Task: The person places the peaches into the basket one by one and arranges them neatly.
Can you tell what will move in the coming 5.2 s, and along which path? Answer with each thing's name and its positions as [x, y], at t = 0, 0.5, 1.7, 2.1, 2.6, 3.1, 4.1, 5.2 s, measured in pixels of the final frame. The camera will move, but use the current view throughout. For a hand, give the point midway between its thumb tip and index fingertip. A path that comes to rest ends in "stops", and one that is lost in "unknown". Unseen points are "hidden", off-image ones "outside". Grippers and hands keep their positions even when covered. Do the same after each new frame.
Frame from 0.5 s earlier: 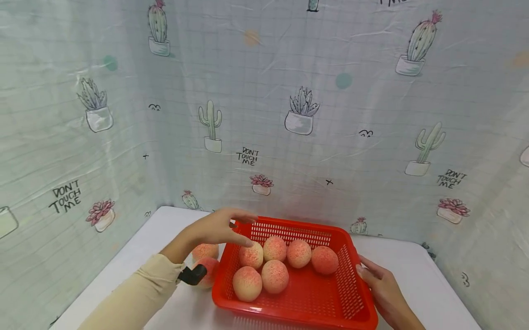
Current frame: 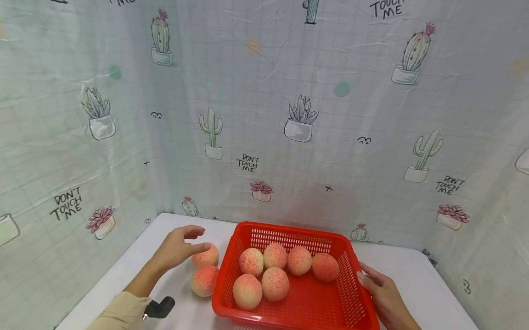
pink-yellow peach: [206, 256] [206, 255] [206, 244] [203, 239] [203, 232] [224, 235] [288, 282] [297, 307]
left hand: [208, 239] [203, 249] [204, 240] [200, 235] [202, 226] [223, 230] [292, 280] [302, 309]

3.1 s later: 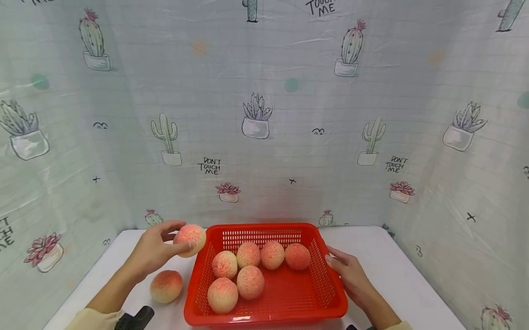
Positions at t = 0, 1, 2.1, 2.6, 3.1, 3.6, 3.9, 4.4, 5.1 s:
pink-yellow peach: [190, 240] [257, 277] [270, 300] stops
pink-yellow peach: [166, 287] [166, 287] [166, 287] [166, 287] [166, 287] [166, 287] [160, 285] [162, 279] [166, 267]
left hand: [189, 235] [261, 273] [275, 301] [276, 300] [250, 273] [167, 268] [166, 279] [166, 274] [173, 261]

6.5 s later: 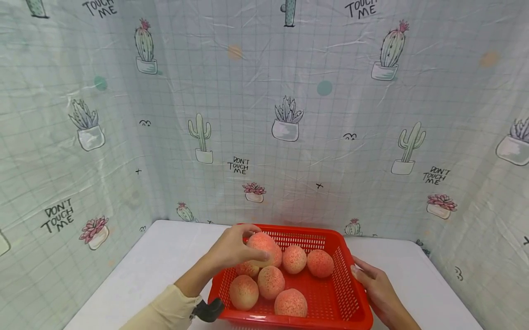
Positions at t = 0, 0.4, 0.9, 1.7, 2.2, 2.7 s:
pink-yellow peach: [261, 249] [276, 255] [289, 262] [304, 272] [313, 273] hidden
left hand: [265, 246] [281, 252] [293, 260] [307, 270] [316, 275] unknown

